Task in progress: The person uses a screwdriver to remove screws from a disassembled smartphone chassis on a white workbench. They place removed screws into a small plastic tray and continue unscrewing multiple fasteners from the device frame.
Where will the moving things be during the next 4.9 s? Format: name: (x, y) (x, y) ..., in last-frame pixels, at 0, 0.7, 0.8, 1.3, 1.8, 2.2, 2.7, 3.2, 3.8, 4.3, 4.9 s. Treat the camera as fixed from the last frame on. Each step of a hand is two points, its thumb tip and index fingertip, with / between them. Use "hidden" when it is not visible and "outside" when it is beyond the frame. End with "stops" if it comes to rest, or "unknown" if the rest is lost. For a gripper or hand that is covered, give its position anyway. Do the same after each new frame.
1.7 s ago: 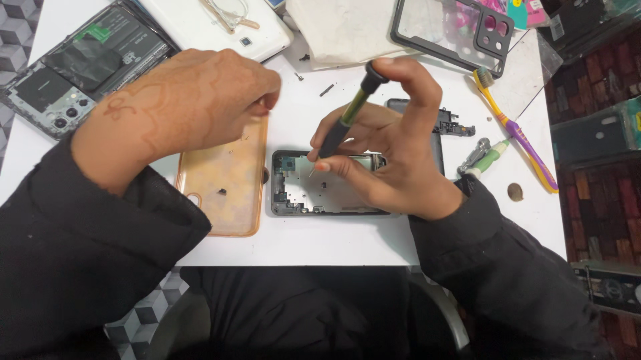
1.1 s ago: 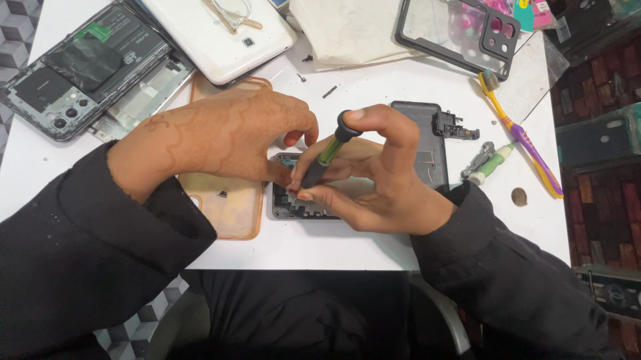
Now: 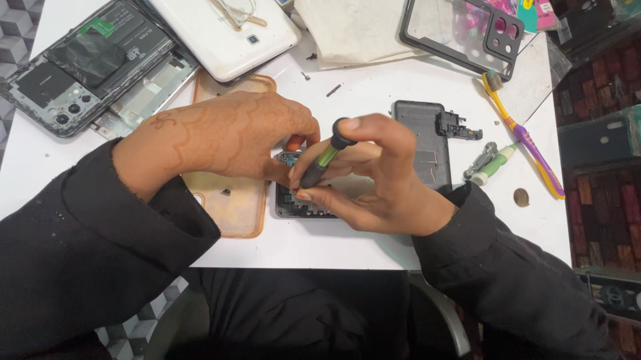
black and green precision screwdriver: (324, 159) (320, 164) (320, 166) (371, 156) (347, 153) (342, 156) (340, 155) (344, 150) stops
left hand: (290, 188)/(306, 153) (277, 179)/(295, 174) (284, 202)/(284, 178) (292, 202)/(301, 197) (297, 202)/(298, 199) (275, 203)/(277, 201) (273, 214)/(282, 201) (260, 225)/(296, 181) (261, 219)/(276, 209) (281, 213)/(315, 194) (274, 215)/(293, 190)
right hand: (302, 192)/(334, 127) (308, 186)/(324, 158) (313, 188)/(330, 146) (359, 170)/(397, 127) (353, 163)/(370, 126) (353, 168)/(366, 132) (352, 166)/(363, 128) (350, 162)/(366, 121) (349, 160)/(368, 114) (349, 160)/(369, 115) (351, 162)/(365, 119)

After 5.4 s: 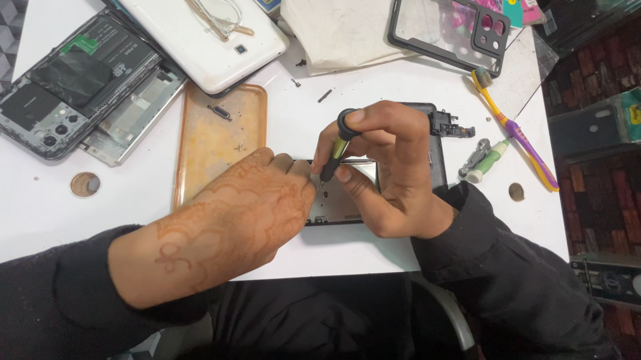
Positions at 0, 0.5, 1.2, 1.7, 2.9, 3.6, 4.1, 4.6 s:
black and green precision screwdriver: (338, 150) (338, 149) (331, 154) (330, 156) (336, 164) stops
left hand: (263, 227)/(274, 205) (259, 233)/(278, 210) (295, 218)/(269, 221) (261, 200)/(284, 202) (270, 218)/(289, 198) (255, 228)/(269, 202) (255, 223)/(276, 210) (267, 201)/(283, 188)
right hand: (348, 166)/(357, 120) (349, 166)/(361, 125) (340, 167)/(353, 130) (337, 169)/(349, 128) (352, 174)/(355, 136) (352, 174)/(355, 139) (350, 175)/(349, 139) (350, 175)/(349, 140)

